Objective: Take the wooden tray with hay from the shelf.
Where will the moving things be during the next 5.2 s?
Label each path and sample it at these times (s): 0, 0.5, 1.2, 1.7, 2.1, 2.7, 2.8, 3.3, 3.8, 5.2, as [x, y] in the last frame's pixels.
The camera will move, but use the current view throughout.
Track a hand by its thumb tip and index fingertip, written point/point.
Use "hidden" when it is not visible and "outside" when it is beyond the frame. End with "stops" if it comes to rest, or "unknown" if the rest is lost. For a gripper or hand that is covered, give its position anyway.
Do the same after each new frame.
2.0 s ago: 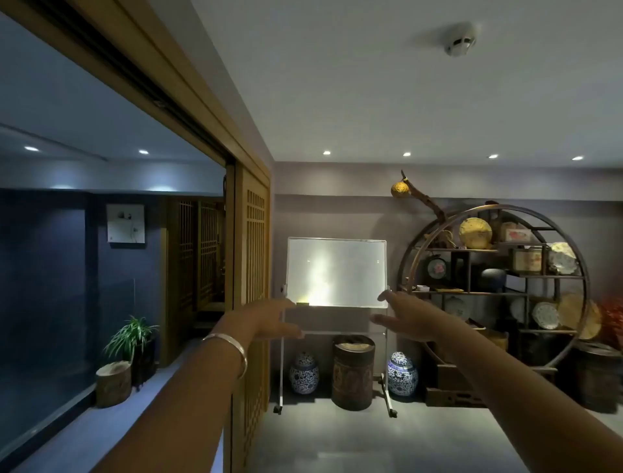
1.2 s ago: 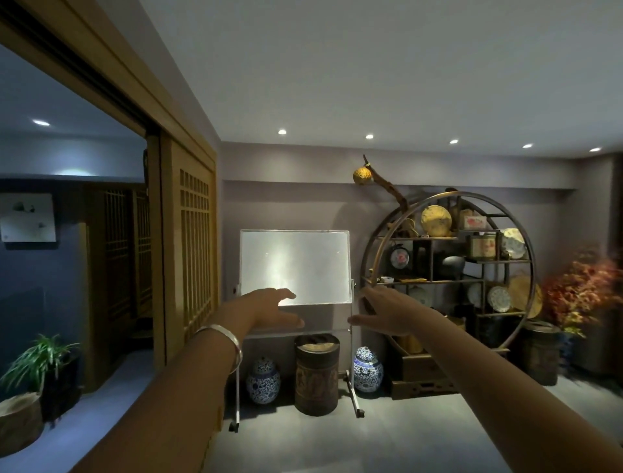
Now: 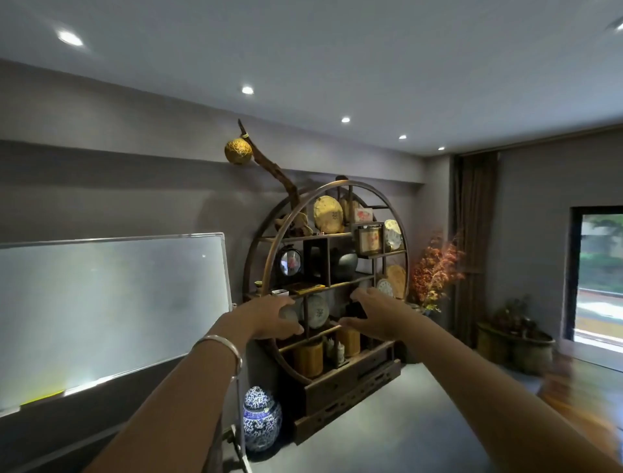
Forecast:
left hand: [303, 330]/[295, 300] [295, 301]/[292, 283] [313, 269]/[309, 259] [307, 261]/[303, 254] [309, 260]/[306, 253] [305, 287]/[302, 285] [305, 290]/[302, 288] [303, 291]/[301, 290] [307, 295]/[305, 292] [300, 293]/[307, 295]
right hand: [339, 321]/[349, 292] [325, 298]/[335, 282] [336, 264]/[341, 253] [328, 256]/[332, 248] [320, 256]/[322, 251] [323, 286]/[321, 283] [325, 290]/[323, 286] [322, 290]/[322, 286] [326, 291]/[325, 287] [324, 285]/[323, 289]

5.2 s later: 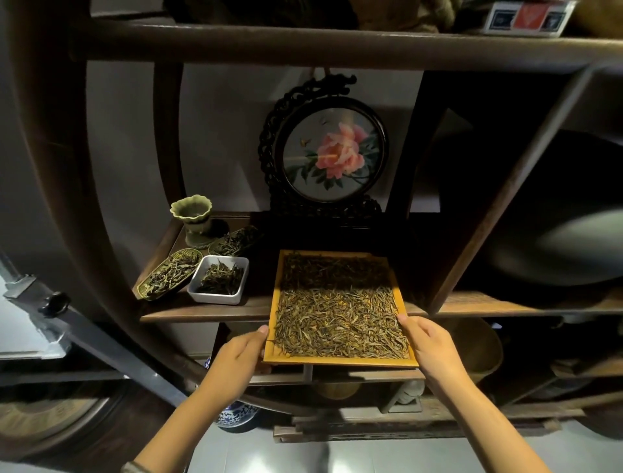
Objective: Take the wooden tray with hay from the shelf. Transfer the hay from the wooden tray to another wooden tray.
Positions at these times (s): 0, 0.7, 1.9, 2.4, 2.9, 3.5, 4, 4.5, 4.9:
square wooden tray: [338, 307] [340, 348] outside hidden hidden hidden hidden hidden hidden
hay (dried tea leaves): [338, 308] [341, 349] outside hidden hidden hidden hidden hidden hidden
left hand: [265, 326]/[284, 351] [271, 329]/[291, 333] outside unknown
right hand: [399, 313]/[387, 326] [414, 336]/[388, 343] unknown

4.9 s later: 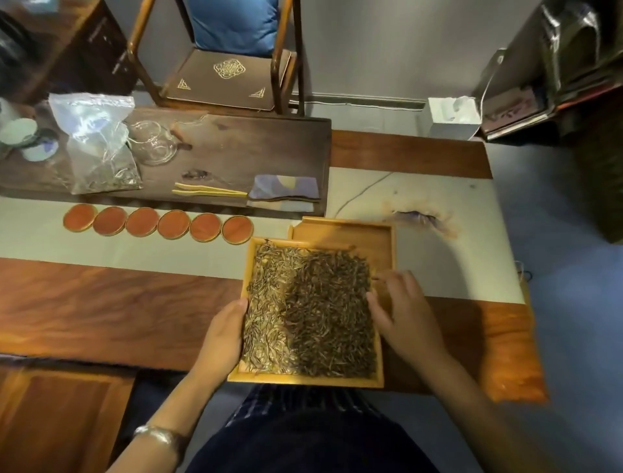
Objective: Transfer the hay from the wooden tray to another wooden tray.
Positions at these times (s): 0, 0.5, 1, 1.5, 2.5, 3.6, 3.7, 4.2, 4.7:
square wooden tray: [309, 311] [302, 304] [296, 305] stops
hay (dried tea leaves): [309, 311] [300, 304] [294, 306] [288, 316] [300, 325] [297, 331] [297, 332] [304, 332] [300, 335]
right hand: [368, 294]/[372, 278] [331, 292]/[327, 273] [346, 280]/[339, 266] [274, 293]/[267, 265] [338, 276]/[334, 266] [315, 298]/[310, 280] [322, 290]/[319, 275] [328, 307]/[328, 277] [352, 267]/[350, 255]

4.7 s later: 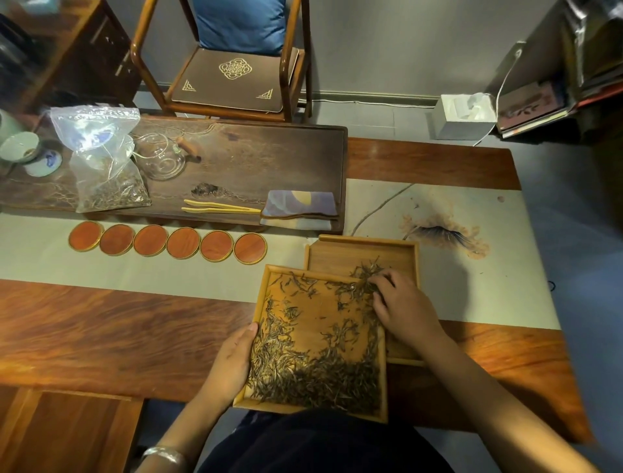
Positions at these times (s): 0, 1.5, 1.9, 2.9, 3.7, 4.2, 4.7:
hay (dried tea leaves): [321, 371] [340, 369] [356, 344] [353, 303] [372, 279] [366, 275] [374, 276]
right hand: [375, 294]/[372, 279] [352, 319]/[351, 292] [348, 379]/[344, 342] [365, 302]/[362, 286] [361, 320]/[357, 300] [377, 293]/[372, 281] [385, 312]/[387, 306]

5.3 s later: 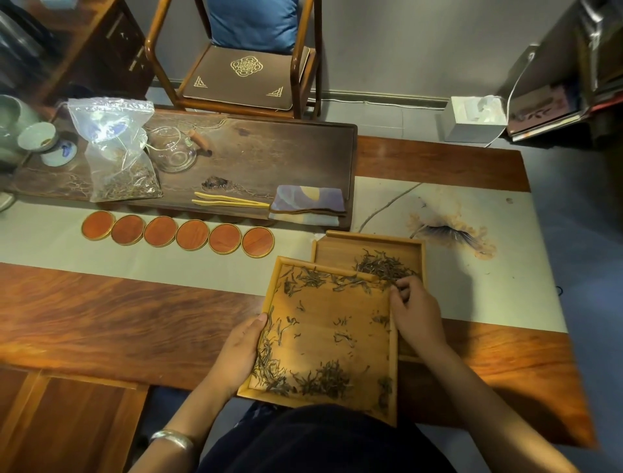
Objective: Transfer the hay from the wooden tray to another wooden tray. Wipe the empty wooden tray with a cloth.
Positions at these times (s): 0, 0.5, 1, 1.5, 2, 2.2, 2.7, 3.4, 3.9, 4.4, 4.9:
square wooden tray: [325, 337] [324, 334] [331, 330] [328, 328] [336, 324] [335, 323] [345, 330] [343, 336] [334, 332] stops
folded blue-grey cloth: [308, 202] [308, 202] [308, 202] [299, 201] [299, 196] [308, 173] [308, 280] [316, 292] [355, 284] [306, 302] [358, 285]
left hand: [266, 314]/[287, 321] [262, 311]/[283, 315] [264, 306]/[286, 311] [261, 309]/[285, 308] [269, 306]/[287, 306] [270, 306]/[284, 302] [280, 314]/[300, 315] [280, 319]/[300, 320] [271, 316]/[297, 319] [272, 317]/[291, 322] [268, 317]/[291, 322]
right hand: [391, 286]/[394, 284] [388, 294]/[379, 309] [401, 265]/[397, 279] [293, 221]/[292, 198] [305, 196]/[301, 189] [318, 182]/[316, 174] [294, 298]/[302, 288] [297, 298]/[292, 280] [347, 286]/[344, 271] [292, 307]/[283, 286] [354, 285]/[350, 267]

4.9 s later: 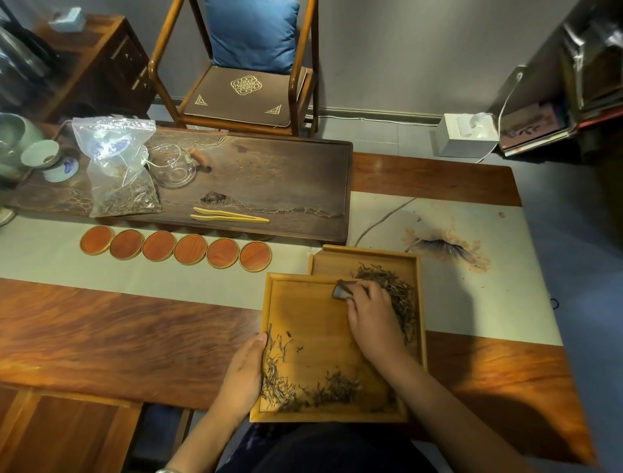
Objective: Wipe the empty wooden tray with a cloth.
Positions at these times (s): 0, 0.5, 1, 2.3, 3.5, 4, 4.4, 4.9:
square wooden tray: [327, 347] [331, 344] [326, 341] [317, 333] [316, 332] [323, 328] [323, 335] [321, 336]
folded blue-grey cloth: [354, 299] [302, 325] [308, 355] [315, 366] [325, 345] [301, 363] [340, 313] [318, 308]
left hand: [264, 332]/[287, 337] [265, 330]/[288, 327] [262, 326]/[279, 331] [254, 323]/[270, 321] [254, 320]/[273, 324] [261, 316]/[274, 324] [264, 321]/[284, 329] [263, 322]/[281, 329]
right hand: [350, 299]/[346, 281] [289, 324]/[273, 307] [298, 364]/[275, 355] [300, 386]/[276, 377] [316, 355]/[296, 341] [286, 379]/[263, 368] [330, 312]/[316, 294] [311, 309]/[298, 290]

